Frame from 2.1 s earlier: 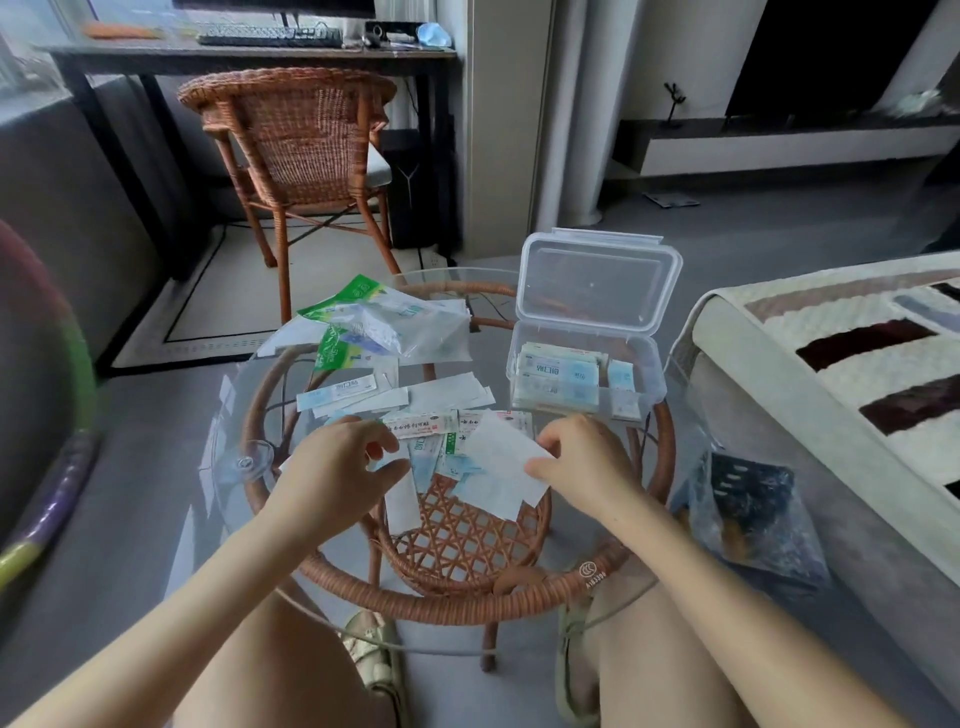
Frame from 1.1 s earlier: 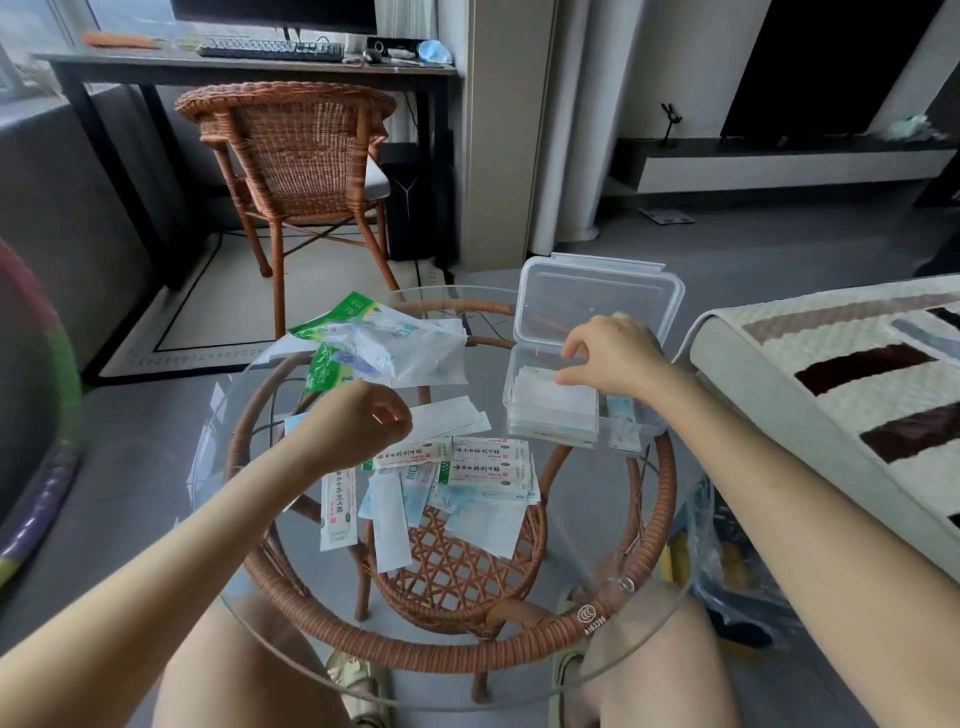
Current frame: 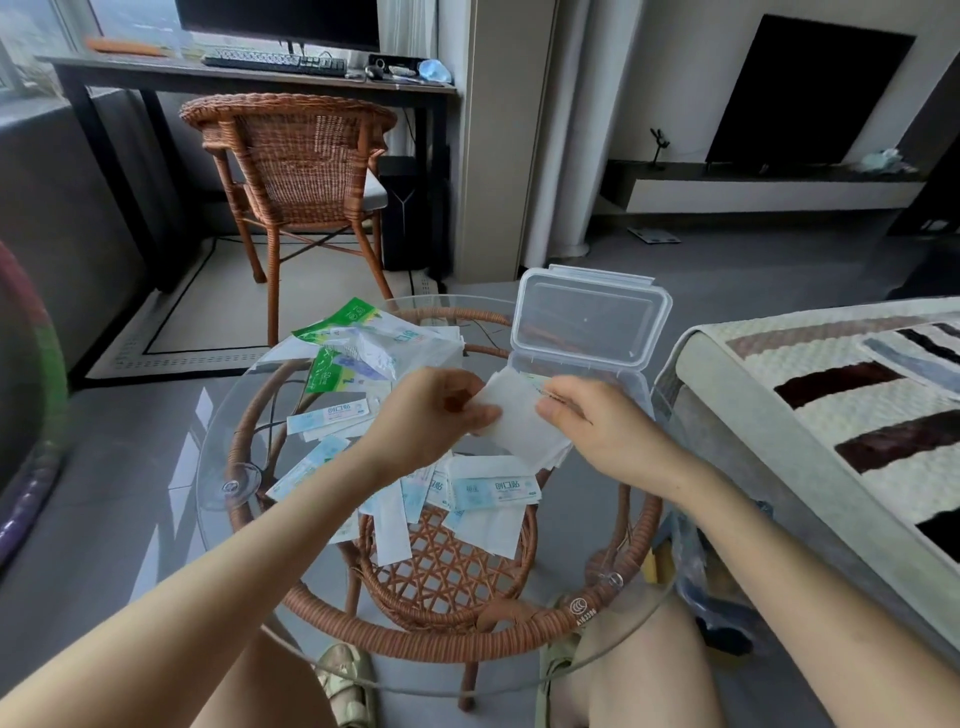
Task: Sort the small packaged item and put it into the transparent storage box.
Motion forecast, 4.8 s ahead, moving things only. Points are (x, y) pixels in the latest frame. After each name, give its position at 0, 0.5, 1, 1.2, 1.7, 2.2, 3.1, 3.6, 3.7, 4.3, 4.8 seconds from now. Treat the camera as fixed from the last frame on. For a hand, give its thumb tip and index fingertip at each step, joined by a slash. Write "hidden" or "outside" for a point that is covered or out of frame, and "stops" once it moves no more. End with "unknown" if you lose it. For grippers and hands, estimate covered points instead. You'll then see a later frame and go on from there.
wide red-printed bandage packets: (518, 416) (572, 370) (558, 399) (556, 399) (554, 400) (554, 400) hidden hidden hidden hidden hidden
wide white and blue bandage packet: (492, 483) (492, 483) (492, 483) (492, 483) (492, 484) (471, 473) (559, 382) (552, 402) stops
green-tipped bandage strip: (413, 449) (413, 449) (413, 449) (413, 449) (413, 449) (413, 449) (413, 449) (394, 450) (392, 453) (328, 463) (322, 484)
green-tipped bandage strip: (345, 527) (345, 527) (345, 527) (345, 527) (345, 527) (345, 527) (345, 527) (345, 527) (345, 527) (345, 527) (325, 517)
long white bandage strip: (390, 524) (390, 524) (390, 524) (390, 524) (390, 524) (390, 524) (390, 524) (390, 524) (390, 524) (396, 505) (357, 487)
left hand: (498, 405)/(491, 417) (460, 378)/(496, 356) (519, 366)/(534, 348) (525, 369)/(522, 367) (453, 382)/(467, 384) (484, 498)/(471, 467) (470, 338)/(473, 347) (423, 438)/(412, 414) (424, 440)/(415, 419) (334, 438)/(319, 440) (319, 470)/(313, 484)
right hand: (530, 402)/(539, 422) (601, 372)/(595, 372) (591, 386)/(575, 376) (611, 403)/(591, 402) (496, 490)/(492, 447) (537, 499)/(525, 513) (588, 370)/(564, 358) (458, 457)/(458, 451) (420, 485)/(445, 482) (398, 512)/(417, 498) (353, 496)/(373, 502)

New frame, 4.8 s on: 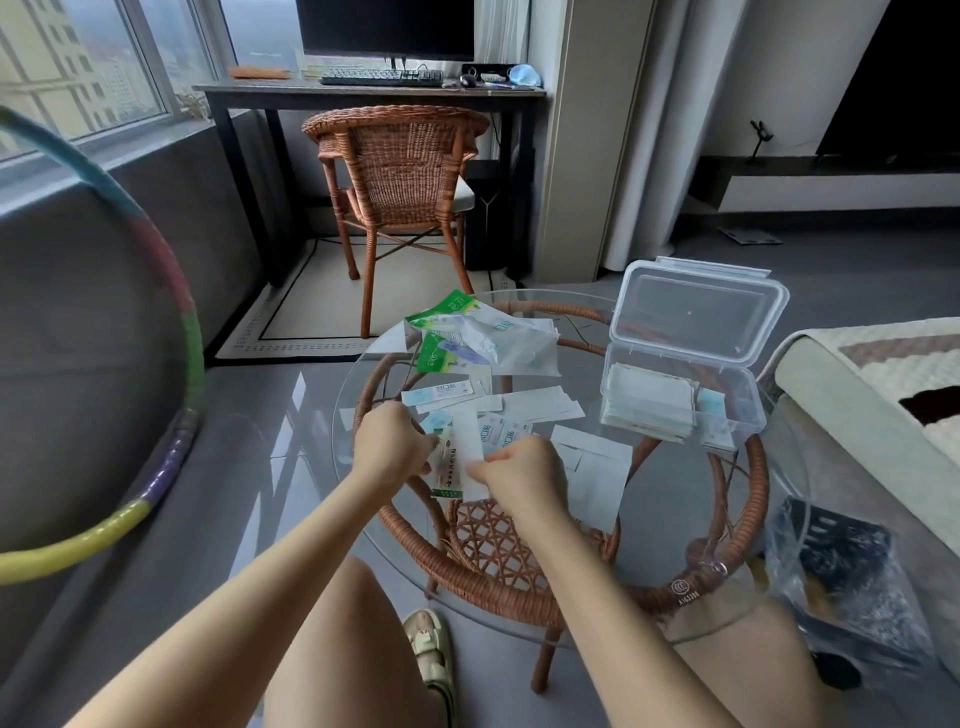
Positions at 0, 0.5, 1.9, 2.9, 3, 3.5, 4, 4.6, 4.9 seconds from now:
long white bandage strip: (470, 453) (448, 446) (476, 373) hidden hidden (741, 410) (711, 381) (715, 406) (716, 407)
left hand: (432, 438)/(426, 451) (420, 449)/(434, 459) (458, 383)/(454, 353) (578, 494)/(594, 478) (586, 489)/(594, 480) (672, 376)/(671, 384) (677, 379)/(699, 388) (698, 376)/(695, 385) (703, 372)/(703, 381)
right hand: (464, 462)/(480, 471) (457, 451)/(479, 443) (499, 395)/(502, 380) (635, 546)/(602, 529) (628, 549)/(609, 543) (737, 417)/(735, 414) (734, 378)/(746, 382) (740, 379)/(723, 384) (740, 397)/(716, 406)

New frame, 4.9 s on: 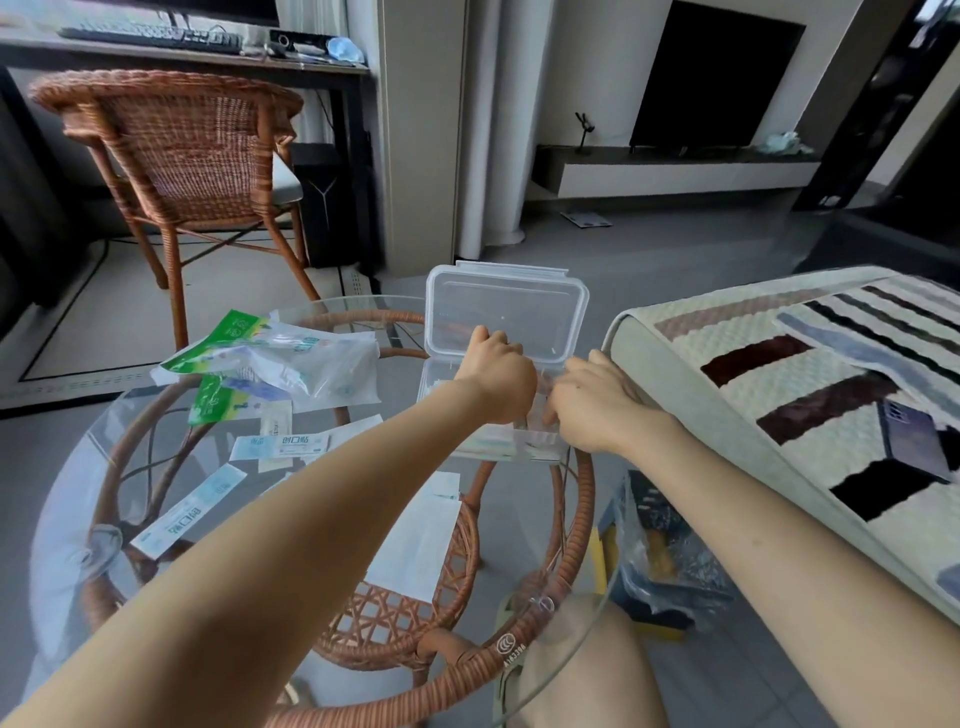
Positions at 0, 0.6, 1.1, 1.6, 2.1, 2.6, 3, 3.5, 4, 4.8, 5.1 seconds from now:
blue bandage strip: (281, 446) (281, 446) (281, 446) (281, 446) (281, 446) (281, 446) (281, 446) (281, 446) (291, 443) (204, 495) (213, 492)
blue bandage strip: (189, 510) (189, 510) (189, 510) (189, 510) (189, 510) (189, 510) (189, 510) (189, 510) (189, 510) (168, 527) (176, 540)
white bandage strip: (416, 480) (416, 480) (416, 480) (416, 480) (416, 480) (416, 480) (416, 480) (397, 479) (363, 482) (380, 489) (381, 491)
left hand: (524, 381)/(528, 388) (530, 393)/(528, 395) (524, 394)/(517, 401) (513, 384)/(519, 396) (499, 392)/(530, 416) (494, 376)/(539, 395) (408, 366)/(485, 362) (318, 510)/(270, 504) (284, 447)/(292, 412) (213, 482)/(204, 479) (220, 482)/(197, 487)
right hand: (560, 404)/(541, 414) (610, 403)/(563, 392) (583, 418)/(548, 412) (584, 408)/(548, 410) (594, 419)/(546, 417) (575, 412)/(538, 395) (564, 411)/(497, 375) (409, 479)/(421, 463) (372, 502)/(399, 513) (389, 506)/(381, 478) (392, 506)/(391, 482)

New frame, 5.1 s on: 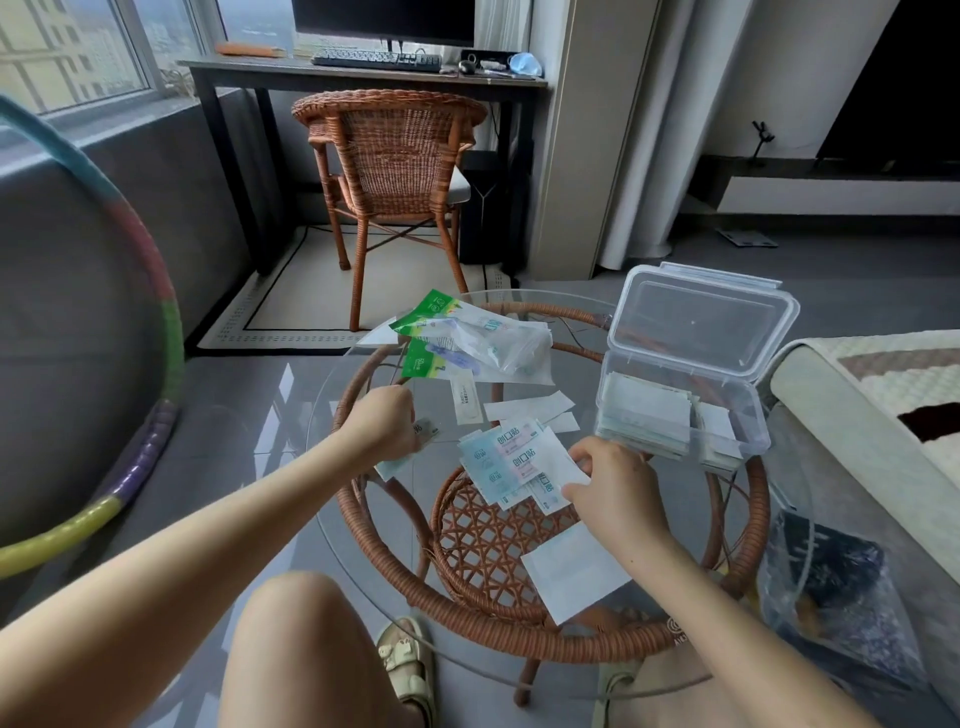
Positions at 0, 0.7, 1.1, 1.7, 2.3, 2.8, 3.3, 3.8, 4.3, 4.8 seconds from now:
blue double bandage packet: hidden (576, 442) (569, 494) (583, 503) stops
white bandage strip: (558, 461) (604, 430) (600, 478) hidden hidden hidden hidden hidden hidden hidden
pale printed bandage strip: (466, 399) (464, 404) (463, 406) (467, 397) (422, 388) (474, 412) (639, 454) hidden hidden hidden
white bandage strips: (534, 410) (534, 410) (534, 410) (528, 417) (514, 418) (539, 390) (665, 453) (699, 502) (724, 506) (727, 515)
left hand: (427, 425)/(407, 426) (456, 391)/(456, 382) (463, 377)/(456, 374) (479, 393)/(478, 381) (434, 391)/(417, 386) (490, 408)/(474, 402) (618, 471)/(633, 448) (668, 467)/(677, 460) (694, 479)/(705, 480) (714, 501)/(704, 490)
right hand: (570, 475)/(569, 454) (604, 436)/(610, 440) (599, 490)/(601, 490) (564, 423)/(563, 435) (526, 433)/(524, 411) (519, 386)/(524, 366) (653, 453)/(678, 479) (674, 496)/(679, 490) (708, 515)/(718, 473) (726, 509)/(717, 500)

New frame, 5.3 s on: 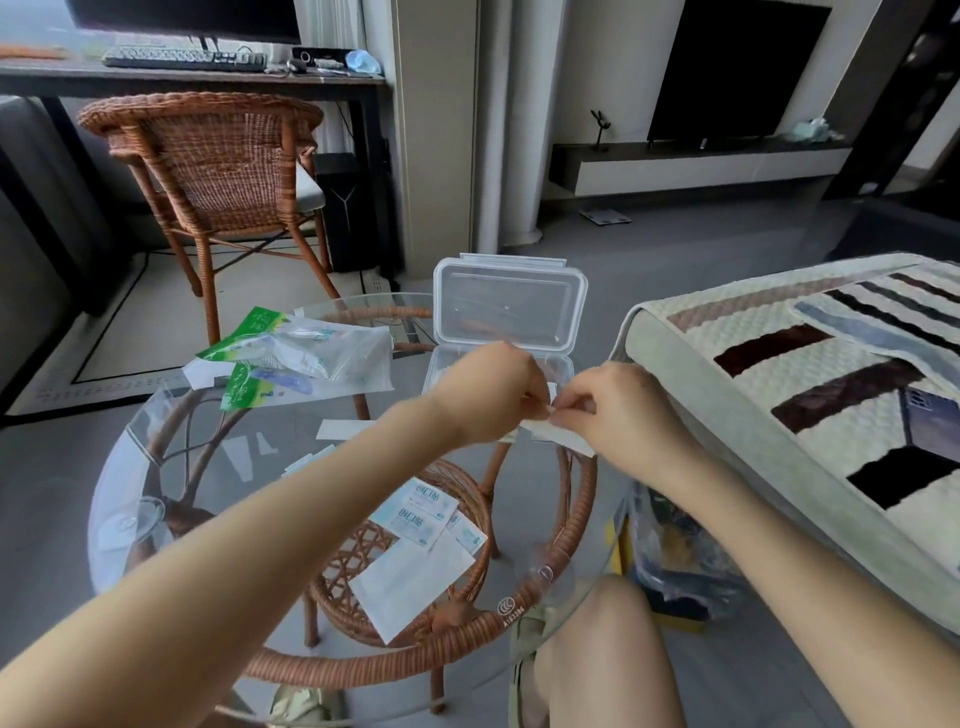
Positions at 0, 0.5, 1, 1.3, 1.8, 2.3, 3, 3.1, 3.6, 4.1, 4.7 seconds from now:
large white bandage packet: (410, 584) (410, 584) (410, 584) (410, 584) (410, 584) (410, 584) (410, 584) (410, 584) (410, 584) (410, 584) (388, 567)
blue double bandage packet: (415, 512) (415, 512) (415, 512) (415, 512) (415, 512) (415, 512) (415, 512) (415, 512) (400, 497) (426, 528) (427, 599)
white bandage strips: (555, 432) (551, 373) (547, 390) (550, 402) (543, 398) stops
left hand: (546, 400)/(546, 404) (500, 354)/(523, 357) (524, 376)/(539, 380) (522, 372)/(537, 376) (518, 372)/(527, 373) (520, 370)/(518, 378) (482, 340)/(512, 357) (442, 331)/(487, 344) (319, 470)/(320, 448) (346, 506)/(318, 459) (326, 451)/(327, 450)
right hand: (549, 408)/(547, 405) (553, 371)/(573, 369) (558, 365)/(573, 364) (560, 365)/(559, 349) (560, 399)/(552, 388) (579, 388)/(559, 386) (584, 369)/(539, 371) (564, 380)/(523, 383) (397, 510)/(432, 480) (423, 526)/(433, 520) (409, 589)/(391, 530)

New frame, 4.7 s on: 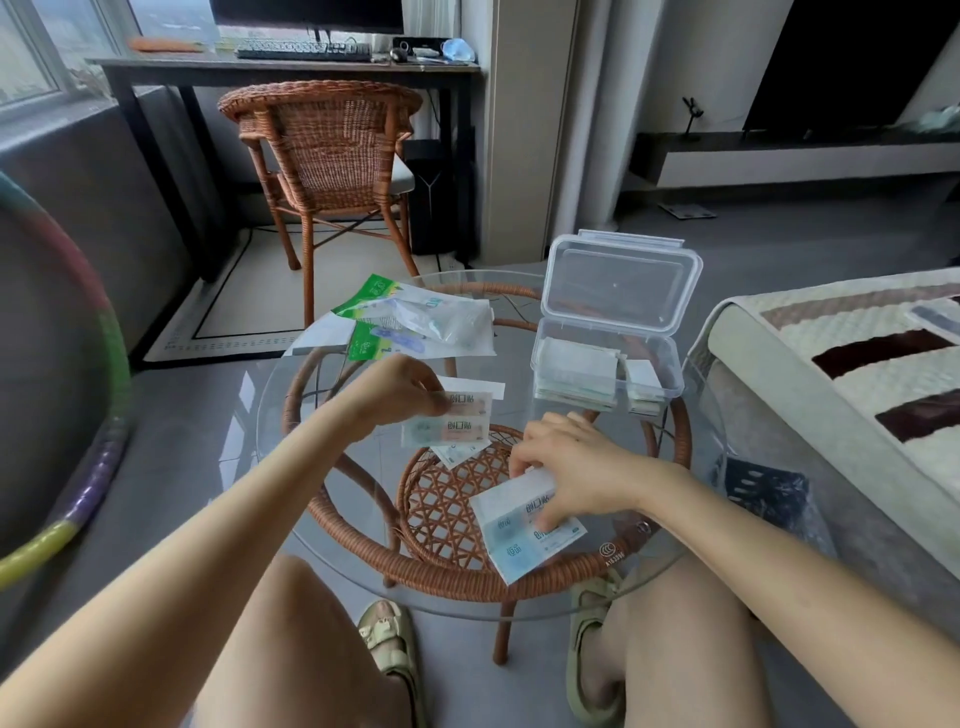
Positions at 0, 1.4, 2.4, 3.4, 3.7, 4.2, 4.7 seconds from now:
blue double bandage packet: (447, 419) (584, 345) (578, 362) (578, 362) (578, 362) hidden hidden
blue double bandage packet: (533, 537) (523, 494) (544, 510) (529, 382) (607, 333) (577, 358) (579, 363)
blue bandage strip: hidden (467, 428) (461, 428) (489, 348) (563, 327) hidden hidden
left hand: (448, 399)/(447, 399) (514, 316)/(529, 316) (450, 433)/(418, 414) (489, 359)/(485, 363) (519, 323)/(529, 325) (541, 323)/(544, 330) (466, 365)/(470, 356)
right hand: (520, 524)/(503, 473) (603, 335)/(590, 328) (523, 495)/(524, 470) (536, 366)/(534, 353) (607, 318)/(606, 311) (567, 335)/(568, 342) (465, 454)/(491, 438)

